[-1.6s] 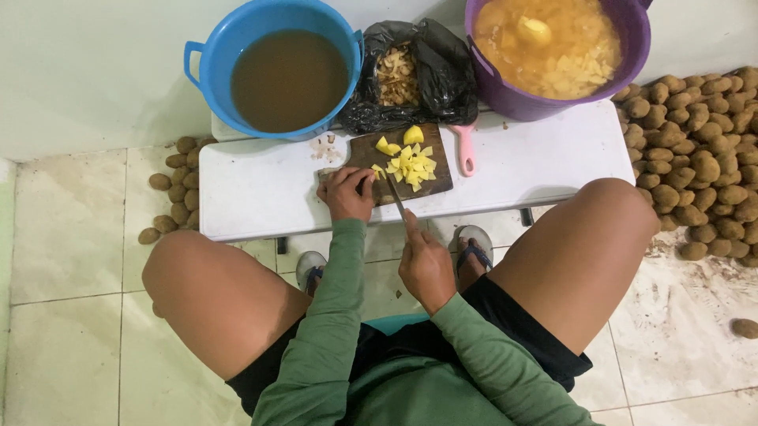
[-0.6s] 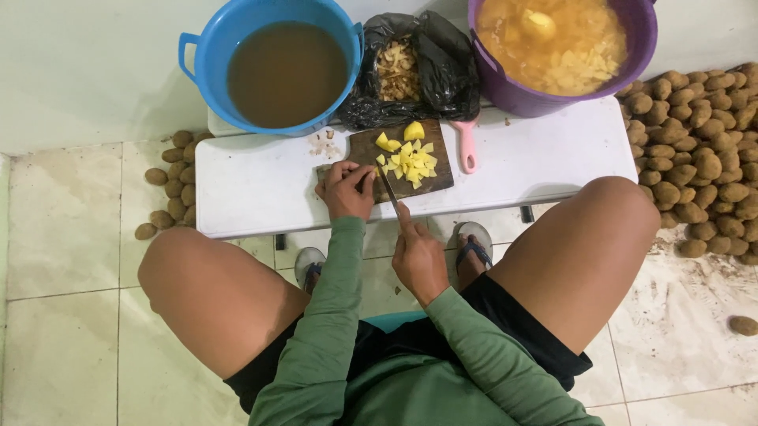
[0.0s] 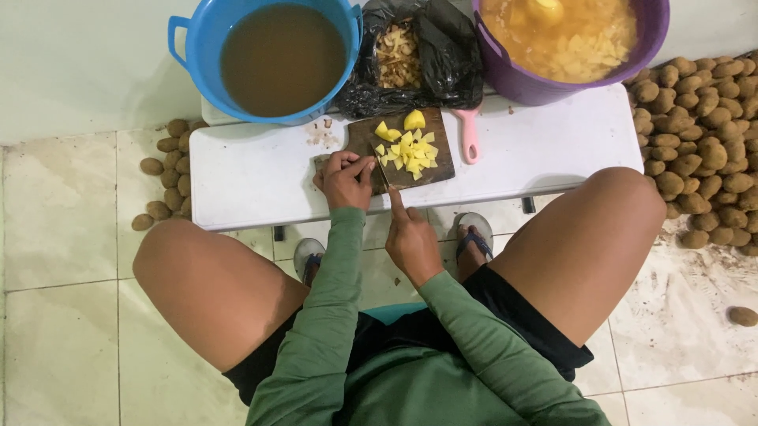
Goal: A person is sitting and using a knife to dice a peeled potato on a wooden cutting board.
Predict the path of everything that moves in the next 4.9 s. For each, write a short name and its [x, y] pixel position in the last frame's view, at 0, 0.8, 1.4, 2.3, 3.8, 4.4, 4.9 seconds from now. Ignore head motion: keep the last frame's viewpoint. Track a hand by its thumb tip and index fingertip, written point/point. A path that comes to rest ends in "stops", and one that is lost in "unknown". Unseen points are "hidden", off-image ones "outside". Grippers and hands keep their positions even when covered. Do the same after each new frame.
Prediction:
kitchen knife: [388, 187] [390, 190] [389, 196] [386, 191] [382, 199] [394, 186] [405, 182]
left hand: [370, 161]/[370, 161] [368, 164]/[368, 162] [365, 163]/[366, 162] [365, 164]/[366, 164] [344, 160]/[343, 149] [360, 142]/[362, 133] [378, 139]/[383, 128]
right hand: [398, 218]/[394, 185] [406, 235]/[400, 201] [404, 241]/[400, 207] [399, 233]/[393, 198] [399, 244]/[390, 207] [408, 224]/[402, 191] [423, 224]/[416, 191]

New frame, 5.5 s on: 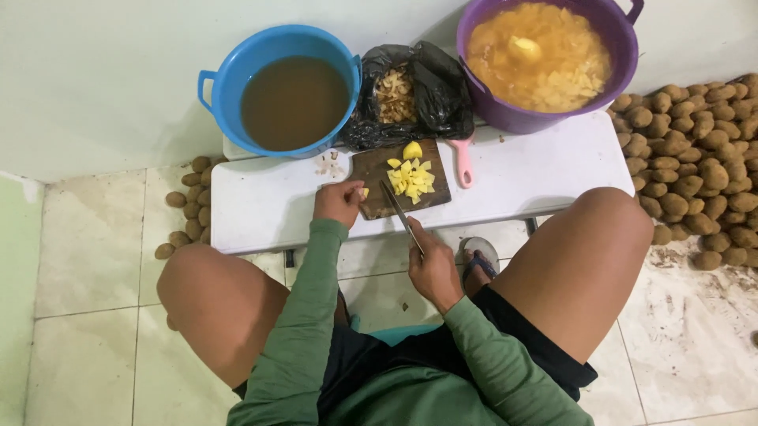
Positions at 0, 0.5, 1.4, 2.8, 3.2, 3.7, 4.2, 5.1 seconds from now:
left hand: [357, 195]/[362, 187] [372, 191]/[366, 188] stops
right hand: [417, 247]/[410, 218] [417, 249]/[411, 218] [412, 250]/[405, 220] [397, 240]/[390, 211] [397, 237]/[392, 206] [408, 249]/[402, 216] stops

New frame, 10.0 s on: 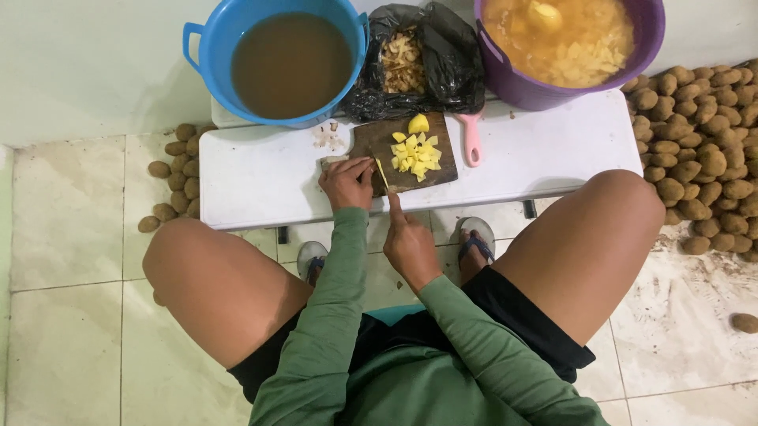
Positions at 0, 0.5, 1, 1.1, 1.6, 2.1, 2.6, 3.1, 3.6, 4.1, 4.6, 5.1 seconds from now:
kitchen knife: [387, 187] [397, 184] [387, 185] [387, 184] [398, 186] [393, 183] [390, 180] [391, 183] [395, 186] [390, 184] [389, 185] [403, 183]
left hand: [367, 166]/[368, 160] [371, 166]/[370, 162] [367, 167]/[367, 161] [366, 166]/[367, 160] [369, 164]/[369, 161] [371, 162]/[370, 158] [369, 165]/[371, 160] [370, 164]/[371, 160] [371, 164]/[371, 162] [369, 165]/[370, 162] [367, 166]/[370, 162] [391, 168]/[370, 151]
right hand: [396, 224]/[393, 192] [409, 226]/[406, 193] [401, 224]/[396, 192] [400, 224]/[395, 192] [409, 228]/[404, 194] [406, 225]/[400, 191] [401, 217]/[396, 185] [406, 225]/[400, 191] [409, 229]/[402, 195] [402, 223]/[396, 191] [404, 228]/[400, 195] [421, 218]/[409, 191]

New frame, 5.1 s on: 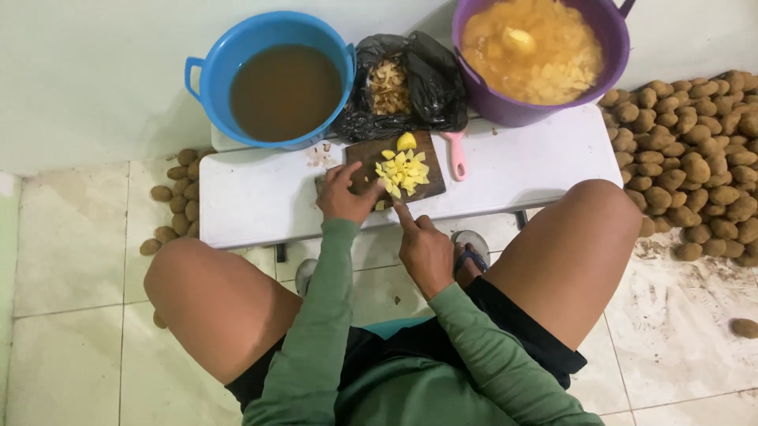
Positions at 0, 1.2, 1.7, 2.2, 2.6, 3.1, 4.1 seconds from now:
thin peeled potato wedge: [388, 154] hidden [360, 146] [354, 179] [370, 181] stops
left hand: [380, 183]/[361, 167] [388, 153]/[387, 140] [360, 149]/[359, 142] [353, 185]/[350, 175] [368, 185]/[366, 182] [371, 180]/[370, 176] [368, 180]/[369, 175]

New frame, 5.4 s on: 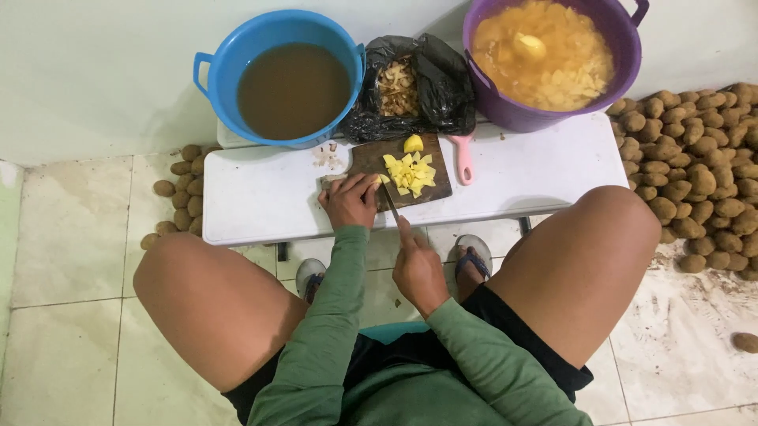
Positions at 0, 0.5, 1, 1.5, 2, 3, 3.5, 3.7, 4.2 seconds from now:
kitchen knife: [392, 207] [391, 203] [389, 198] [390, 205] [394, 205] [396, 196] [396, 202] [392, 199] [387, 191]
left hand: [375, 182]/[374, 176] [373, 183]/[373, 177] [373, 183]/[372, 178] [372, 182]/[373, 176] [314, 179]/[293, 161] [130, 284]/[132, 282] [148, 255]/[147, 242] [348, 181]/[343, 169] [371, 181]/[371, 176]
right hand: [407, 250]/[401, 216] [402, 245]/[398, 212] [401, 240]/[398, 209] [401, 244]/[398, 212] [407, 240]/[405, 209] [405, 231]/[409, 199] [405, 233]/[408, 202] [402, 235]/[401, 207] [401, 233]/[397, 202]

